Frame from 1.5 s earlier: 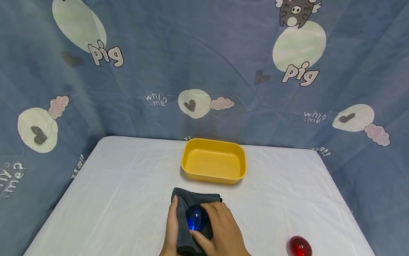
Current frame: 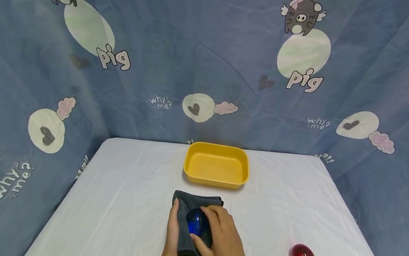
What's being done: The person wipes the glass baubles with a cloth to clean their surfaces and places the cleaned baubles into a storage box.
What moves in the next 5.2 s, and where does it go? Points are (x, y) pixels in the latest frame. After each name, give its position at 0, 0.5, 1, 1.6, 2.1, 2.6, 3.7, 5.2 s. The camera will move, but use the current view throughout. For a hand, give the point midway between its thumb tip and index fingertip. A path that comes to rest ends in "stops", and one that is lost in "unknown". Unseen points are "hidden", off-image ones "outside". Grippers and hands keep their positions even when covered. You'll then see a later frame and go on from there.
left hand: (170, 198) (177, 200) (170, 199) (171, 198) (180, 199) unknown

